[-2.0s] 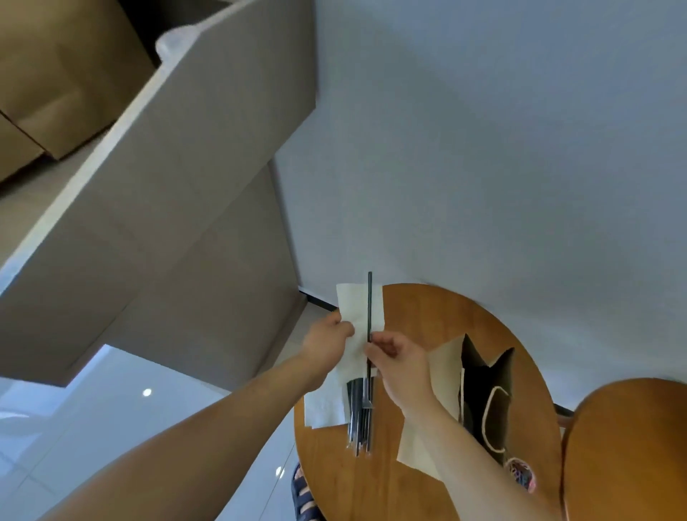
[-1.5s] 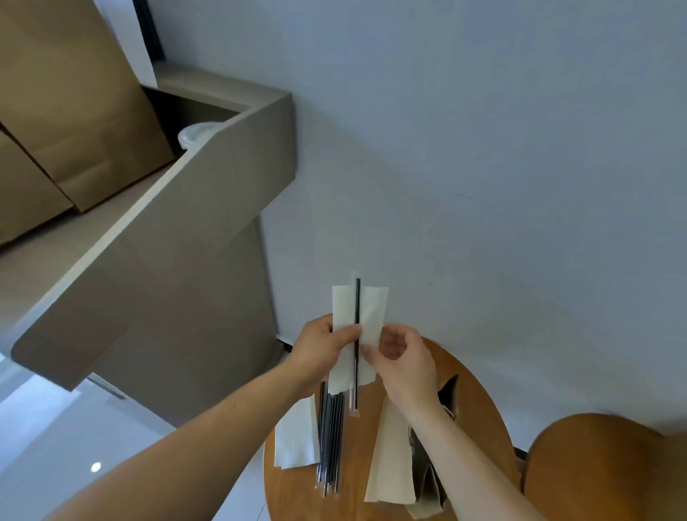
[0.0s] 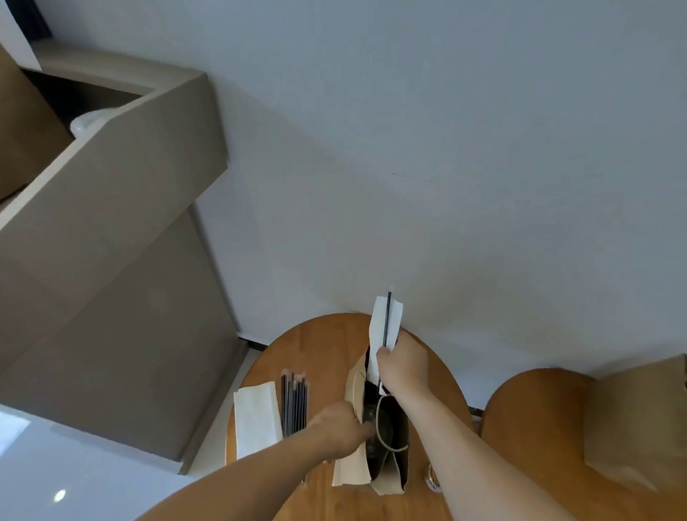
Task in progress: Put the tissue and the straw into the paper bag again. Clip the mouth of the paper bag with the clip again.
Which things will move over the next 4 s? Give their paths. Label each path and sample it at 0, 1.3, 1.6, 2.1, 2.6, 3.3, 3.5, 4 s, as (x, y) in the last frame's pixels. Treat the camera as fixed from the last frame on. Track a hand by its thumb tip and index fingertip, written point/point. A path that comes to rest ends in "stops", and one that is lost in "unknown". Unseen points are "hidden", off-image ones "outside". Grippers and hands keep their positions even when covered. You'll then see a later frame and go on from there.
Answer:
white tissue: (383, 337) (368, 424) (378, 429) hidden hidden hidden hidden hidden
wrapped black straw: (385, 342) (372, 424) (375, 427) hidden hidden hidden hidden hidden
brown paper bag: (372, 432) (391, 424) (382, 432) (382, 425) (384, 432) (398, 431) (397, 428) (397, 422)
left hand: (377, 426)/(360, 432) (349, 421)/(346, 441) (356, 425)/(353, 437) (403, 459)/(382, 403) (372, 411)/(372, 432) (374, 401)/(365, 422) (372, 401)/(359, 423) (370, 399)/(355, 423)
right hand: (386, 349)/(383, 343) (367, 415)/(379, 403) (386, 376)/(390, 366) (414, 392)/(403, 399) (401, 407)/(397, 388) (434, 385)/(436, 365) (459, 424)/(452, 423) (438, 463)/(441, 482)

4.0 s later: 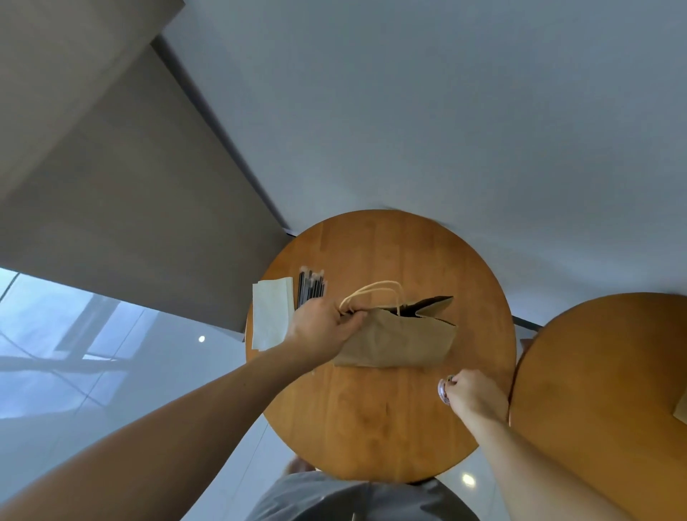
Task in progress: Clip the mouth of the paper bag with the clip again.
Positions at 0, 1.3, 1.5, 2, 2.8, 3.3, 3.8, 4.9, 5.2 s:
brown paper bag: (395, 337) (392, 340) (381, 343) (371, 347) (375, 345) (375, 344) (372, 344) (382, 340) (380, 342)
yellow paper clip: hidden (428, 367) (393, 343) (378, 308) (380, 303) (379, 303) (379, 310) stops
left hand: (360, 309)/(342, 331) (361, 310)/(345, 331) (363, 311)/(349, 330) (372, 313)/(353, 328) (369, 306)/(379, 306) (367, 305)/(374, 311) (366, 305)/(375, 308) (340, 337)/(333, 293) (325, 333)/(327, 339)
right hand: (455, 383)/(453, 402) (427, 372)/(435, 374) (392, 353)/(399, 356) (380, 311)/(376, 298) (383, 301)/(377, 291) (382, 303)/(377, 299) (379, 307)/(382, 304) (439, 338)/(469, 284) (431, 321)/(434, 303)

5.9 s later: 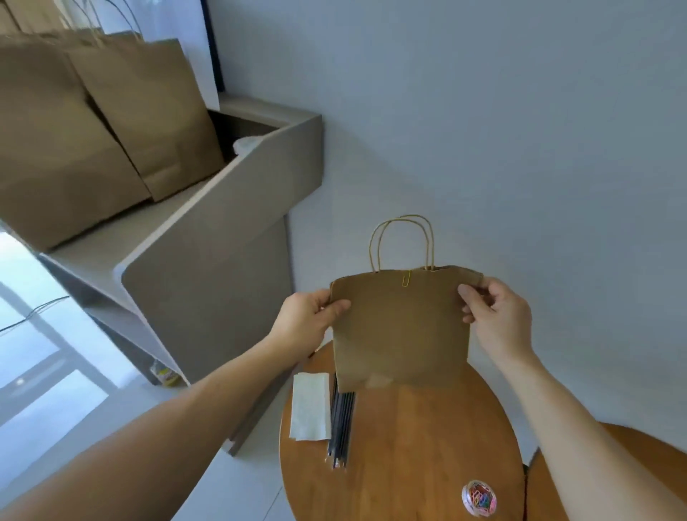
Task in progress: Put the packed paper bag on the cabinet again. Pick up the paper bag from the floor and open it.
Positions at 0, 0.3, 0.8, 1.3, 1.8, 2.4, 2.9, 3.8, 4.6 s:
brown paper bag: (403, 328) (304, 216) (83, 22) (149, 121) (190, 135) (205, 128) stops
yellow paper clip: (406, 279) (310, 115) outside (132, 46) (175, 69) (170, 72) hidden hidden hidden
left hand: (344, 302)/(351, 307) (225, 150)/(227, 173) outside (82, 76)/(77, 102) (150, 103)/(129, 117) (170, 105)/(139, 39) (388, 229)/(402, 172) outside outside
right hand: (463, 288)/(461, 287) (404, 133)/(403, 137) outside (198, 62)/(195, 63) (230, 77)/(227, 78) (256, 101)/(274, 98) (425, 250)/(465, 234) outside outside

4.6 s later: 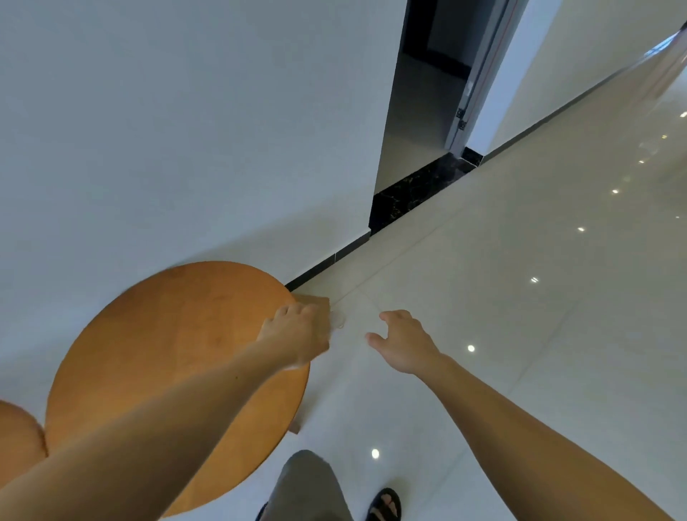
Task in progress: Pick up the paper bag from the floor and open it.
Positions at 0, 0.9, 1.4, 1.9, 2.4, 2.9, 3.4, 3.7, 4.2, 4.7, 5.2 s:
brown paper bag: (315, 312) (315, 312) (315, 312) (302, 297) (322, 241) (298, 214) (203, 303) (79, 439) outside outside outside
left hand: (326, 336)/(316, 309) (343, 300)/(329, 299) (328, 320)/(319, 321) (332, 309)/(319, 308) (329, 264)/(304, 258) (286, 230)/(297, 251) (203, 314)/(223, 333) (46, 464)/(101, 476) outside outside outside
right hand: (368, 332)/(383, 310) (348, 287)/(351, 285) (333, 314)/(336, 311) (333, 299)/(334, 299) (319, 235)/(315, 234) (274, 182)/(275, 187) (181, 292)/(208, 290) (41, 409)/(84, 403) outside outside outside

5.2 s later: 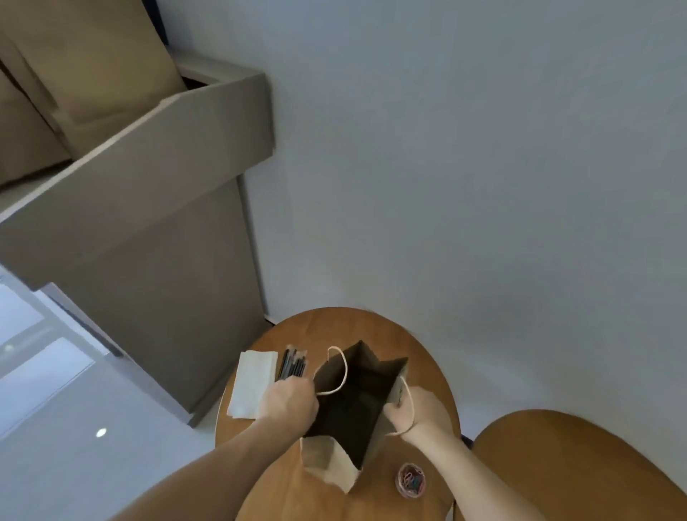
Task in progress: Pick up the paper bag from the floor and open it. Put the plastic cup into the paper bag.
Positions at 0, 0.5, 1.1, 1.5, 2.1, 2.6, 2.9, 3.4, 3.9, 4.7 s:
brown paper bag: (352, 414) (344, 397) (344, 404) stops
clear lidded plastic cup: hidden hidden hidden hidden hidden (147, 104) (166, 124) (166, 127) (135, 4) (366, 278)
left hand: (315, 391)/(310, 392) (312, 375)/(310, 379) (327, 408)/(330, 359) (327, 332)/(328, 302) (146, 101)/(139, 61) (98, 132)/(99, 102) (104, 135)/(114, 105) (104, 135)/(115, 106) (115, 73)/(122, 43) (310, 342)/(323, 307)
right hand: (383, 397)/(392, 417) (385, 399)/(386, 409) (375, 378)/(381, 386) (391, 326)/(393, 313) (227, 131)/(244, 115) (124, 87)/(150, 78) (139, 116)/(170, 94) (134, 128)/(166, 96) outside (351, 275)/(378, 230)

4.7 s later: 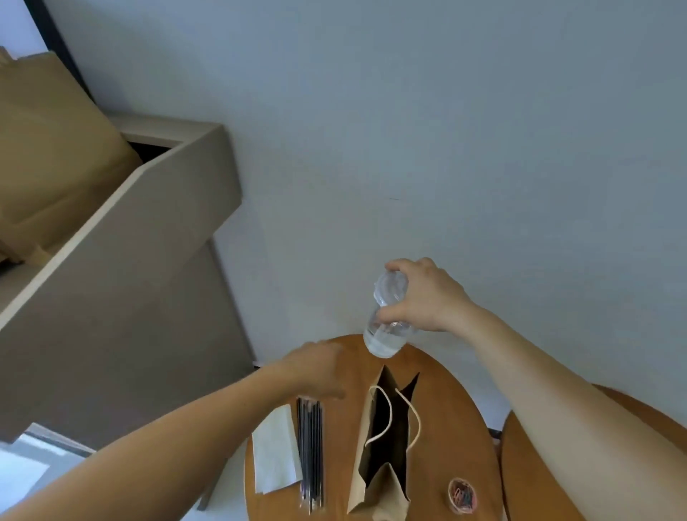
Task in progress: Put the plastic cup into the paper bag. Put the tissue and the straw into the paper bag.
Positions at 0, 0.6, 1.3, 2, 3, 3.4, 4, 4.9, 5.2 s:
brown paper bag: (384, 446) (388, 454) (389, 438) (388, 436) (368, 436) stops
clear lidded plastic cup: (389, 315) (400, 382) (372, 447) (370, 454) hidden hidden hidden hidden hidden
white tissue: (276, 449) (276, 449) (276, 449) (276, 449) (276, 449) (276, 449) (268, 441) (267, 430) (257, 438)
left hand: (343, 392)/(342, 350) (358, 433)/(352, 448) (345, 451)/(344, 451) (349, 440)/(346, 437) (250, 423)/(247, 404) (241, 438)/(241, 430) (239, 453)/(240, 441) (265, 431)/(265, 434) (255, 434)/(255, 437)
right hand: (376, 318)/(386, 264) (393, 394)/(395, 335) (373, 466)/(368, 414) (367, 459)/(364, 417) (275, 400)/(282, 407) (273, 451)/(288, 442) (281, 446)/(293, 441) (281, 441)/(284, 441) (306, 454)/(310, 454)

